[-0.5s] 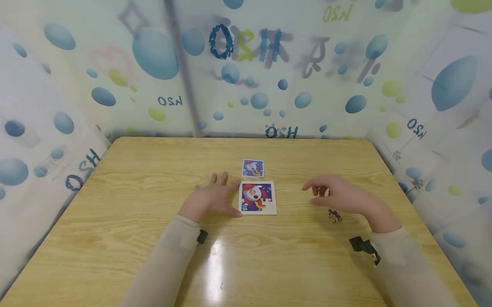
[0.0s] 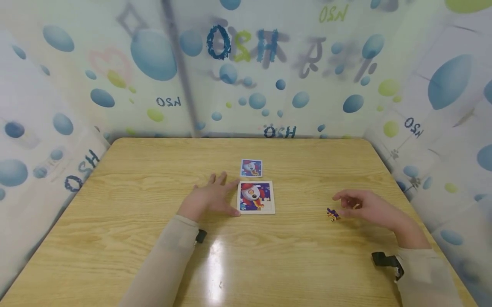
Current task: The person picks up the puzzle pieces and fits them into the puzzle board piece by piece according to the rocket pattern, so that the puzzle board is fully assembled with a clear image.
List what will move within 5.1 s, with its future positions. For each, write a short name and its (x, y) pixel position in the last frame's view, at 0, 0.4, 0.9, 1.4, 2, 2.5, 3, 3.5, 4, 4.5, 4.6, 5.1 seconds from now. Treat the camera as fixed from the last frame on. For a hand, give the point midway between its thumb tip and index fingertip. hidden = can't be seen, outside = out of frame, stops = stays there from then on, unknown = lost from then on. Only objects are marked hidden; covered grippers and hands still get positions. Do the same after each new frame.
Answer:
purple and yellow puzzle piece: (333, 214) (333, 214) (332, 215) (330, 212) (329, 210) (318, 199) (281, 195) (267, 204) stops
right hand: (331, 207) (330, 215) (330, 217) (328, 216) (327, 213) (315, 203) (279, 199) (265, 206) (264, 207) (261, 207) stops

